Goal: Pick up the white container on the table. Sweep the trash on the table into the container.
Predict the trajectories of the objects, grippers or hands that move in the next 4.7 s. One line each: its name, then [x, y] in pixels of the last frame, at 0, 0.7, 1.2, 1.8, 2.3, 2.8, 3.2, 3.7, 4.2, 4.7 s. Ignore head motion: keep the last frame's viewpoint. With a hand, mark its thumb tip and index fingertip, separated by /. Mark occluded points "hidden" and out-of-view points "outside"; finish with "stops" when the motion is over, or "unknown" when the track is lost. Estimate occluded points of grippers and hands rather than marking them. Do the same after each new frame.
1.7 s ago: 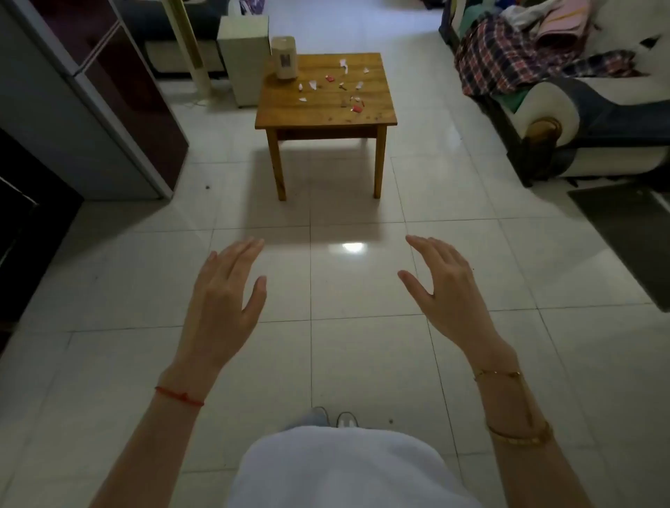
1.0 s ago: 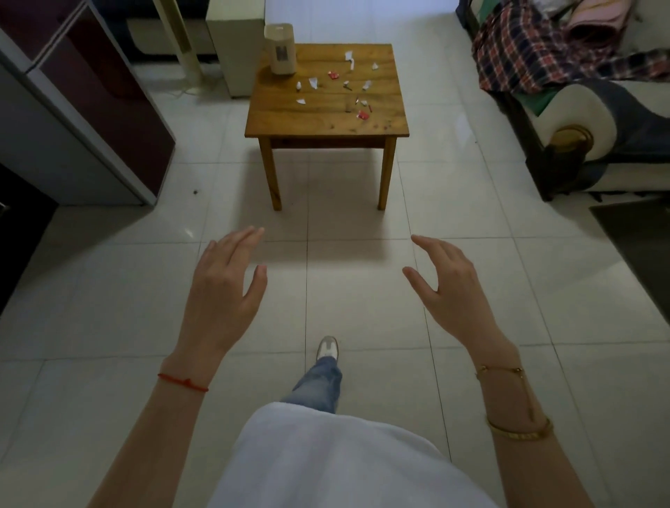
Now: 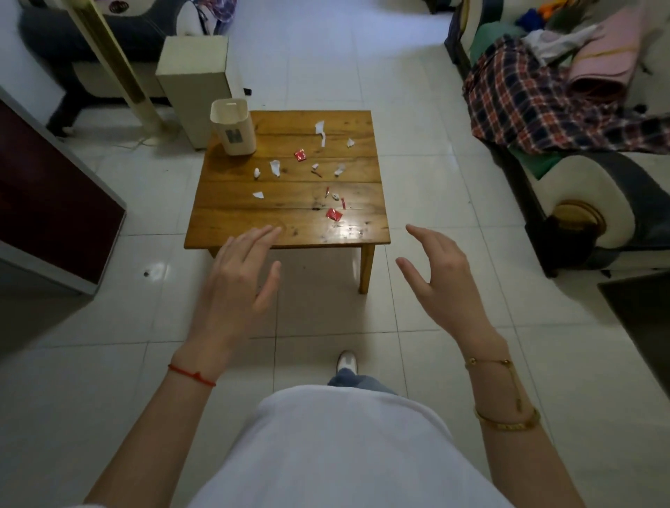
white plastic container: [233, 127] [233, 127] [233, 127] [233, 127] [231, 124] [239, 122] [279, 165] [319, 232] [341, 270] [342, 271]
thin red wrapper strip: [343, 203] [343, 203] [343, 203] [343, 203] [343, 203] [343, 203] [343, 203] [343, 203] [338, 208] [333, 213]
left hand: [276, 266]/[274, 233] [265, 164]/[261, 141] [227, 116]/[226, 100] [220, 103]/[208, 103] [227, 121]/[216, 127] [232, 124]/[224, 122] [266, 165]/[259, 160] [311, 238]/[303, 233] [331, 273]/[323, 275] [333, 276]/[325, 276]
right hand: [399, 260]/[409, 229] [352, 157]/[355, 139] [305, 111]/[307, 97] [287, 100]/[290, 93] [280, 123]/[282, 115] [301, 134]/[305, 125] [326, 165]/[327, 154] [342, 198]/[339, 187] [332, 209]/[329, 197] [336, 212]/[329, 200]

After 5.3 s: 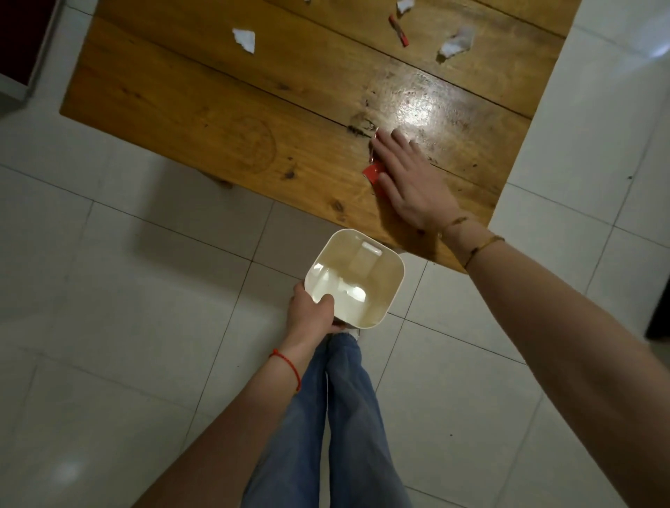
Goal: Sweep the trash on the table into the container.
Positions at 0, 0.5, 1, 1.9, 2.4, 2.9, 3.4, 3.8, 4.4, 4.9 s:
white plastic container: [355, 279] [334, 274] [337, 264] [336, 282] [460, 285] outside outside outside outside outside
red square wrapper: [373, 173] [374, 220] [369, 242] [357, 295] [467, 295] outside outside outside outside outside
left hand: [327, 303]/[316, 283] [307, 297]/[303, 278] [314, 289]/[307, 269] [302, 313]/[302, 280] [377, 323]/[388, 255] outside outside outside outside outside
right hand: [380, 173]/[376, 140] [373, 186]/[371, 152] [354, 215]/[353, 181] [374, 280]/[374, 240] [619, 331]/[648, 250] outside outside outside outside outside

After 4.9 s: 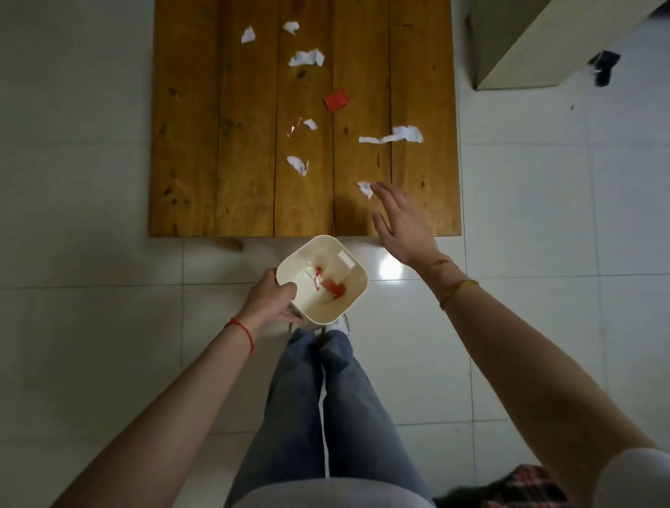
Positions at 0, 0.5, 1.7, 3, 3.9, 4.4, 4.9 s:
white plastic container: [321, 280] [334, 273] [312, 258] [311, 257] [308, 263] [309, 274] [340, 262]
red square wrapper: [333, 287] [340, 280] [320, 254] [318, 254] [321, 267] [322, 277] [352, 267]
thin red wrapper strip: [295, 127] [295, 127] [295, 127] [295, 127] [306, 262] [302, 275] [325, 252]
left hand: [292, 294]/[295, 275] [309, 280]/[312, 265] [294, 268]/[288, 259] [296, 270]/[288, 261] [295, 275]/[292, 265] [291, 298]/[289, 283] [306, 291]/[300, 260]
right hand: [374, 211]/[375, 186] [357, 205]/[360, 180] [298, 170]/[293, 146] [302, 142]/[303, 116] [310, 267]/[301, 247] [331, 262]/[327, 235] [396, 273]/[401, 240]

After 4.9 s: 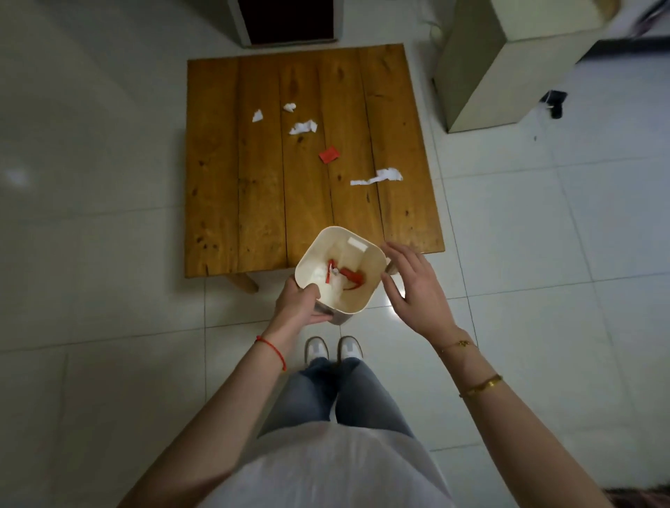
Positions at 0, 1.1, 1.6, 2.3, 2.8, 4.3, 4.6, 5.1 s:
white plastic container: [341, 272] [583, 208] [555, 146] [509, 122] [469, 162] [450, 173] [442, 164] [432, 149]
red square wrapper: [352, 277] [601, 213] [569, 144] [515, 114] [471, 158] [451, 164] [440, 158] [425, 144]
thin red wrapper strip: [330, 270] [544, 211] [526, 155] [500, 122] [463, 165] hidden hidden hidden
left hand: [317, 296]/[311, 274] [570, 233]/[543, 212] [550, 171]/[525, 158] [513, 142]/[493, 141] [474, 178]/[451, 184] [462, 179]/[447, 190] [450, 167]/[444, 188] [440, 151]/[437, 164]
right hand: [383, 273]/[384, 249] outside/[660, 167] [617, 97]/[597, 82] [511, 70]/[486, 66] [423, 133]/[401, 136] [449, 150]/[430, 156] [416, 133]/[396, 137] [373, 129]/[351, 132]

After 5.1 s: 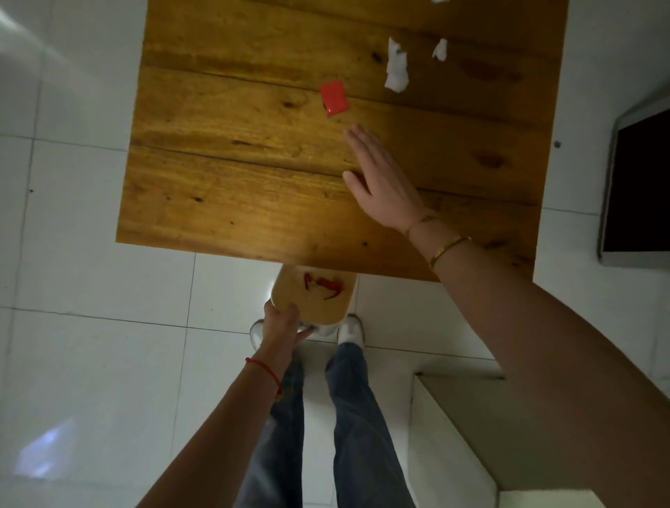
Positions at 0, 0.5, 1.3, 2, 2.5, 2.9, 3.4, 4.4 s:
white plastic container: [314, 292] [317, 293] [316, 305] [380, 382] [605, 390] outside outside outside
red square wrapper: [328, 284] [329, 278] [353, 318] [397, 391] [632, 406] outside outside outside
red square wrapper: [334, 97] [329, 107] [308, 308] [342, 367] [538, 362] outside outside outside
left hand: [300, 301]/[289, 295] [299, 311]/[287, 295] [303, 320]/[298, 314] [326, 416]/[336, 375] [558, 440]/[513, 352] outside outside outside
right hand: [346, 171]/[350, 132] [333, 140]/[330, 104] [327, 316]/[315, 287] [462, 396]/[463, 327] outside outside outside outside

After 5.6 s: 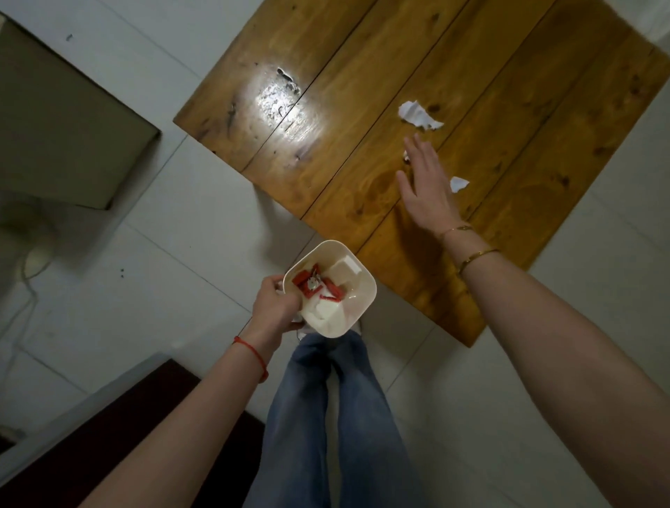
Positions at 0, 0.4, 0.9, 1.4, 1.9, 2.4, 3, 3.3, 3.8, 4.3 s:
white plastic container: [330, 288] [327, 289] [327, 286] [336, 279] [339, 278] [332, 279] [335, 277] [336, 278] [336, 277] [324, 280]
red square wrapper: [333, 288] [331, 292] [336, 285] [343, 277] [348, 274] [343, 286] [342, 274] [344, 271] [345, 271] hidden
red square wrapper: [307, 282] [307, 289] [313, 284] [318, 275] [325, 272] [325, 274] [319, 273] [319, 268] [321, 267] [315, 275]
large crumpled white paper scrap: [419, 115] [419, 115] [419, 115] [419, 115] [419, 115] [419, 115] [419, 115] [411, 111] [352, 204] hidden
left hand: [299, 295]/[291, 279] [299, 302]/[291, 284] [308, 302]/[299, 282] [313, 290]/[304, 272] [320, 293]/[310, 271] [323, 292]/[312, 274] [313, 290]/[302, 272] [314, 289]/[306, 269] [316, 288]/[305, 268] [311, 301]/[301, 279]
right hand: [399, 170]/[410, 137] [381, 191]/[389, 163] [338, 257]/[339, 222] [376, 242]/[382, 208] [414, 208]/[432, 180] [339, 288]/[335, 256] [395, 175]/[407, 145] [403, 137]/[416, 105] [359, 232]/[359, 200] [334, 302]/[330, 269]

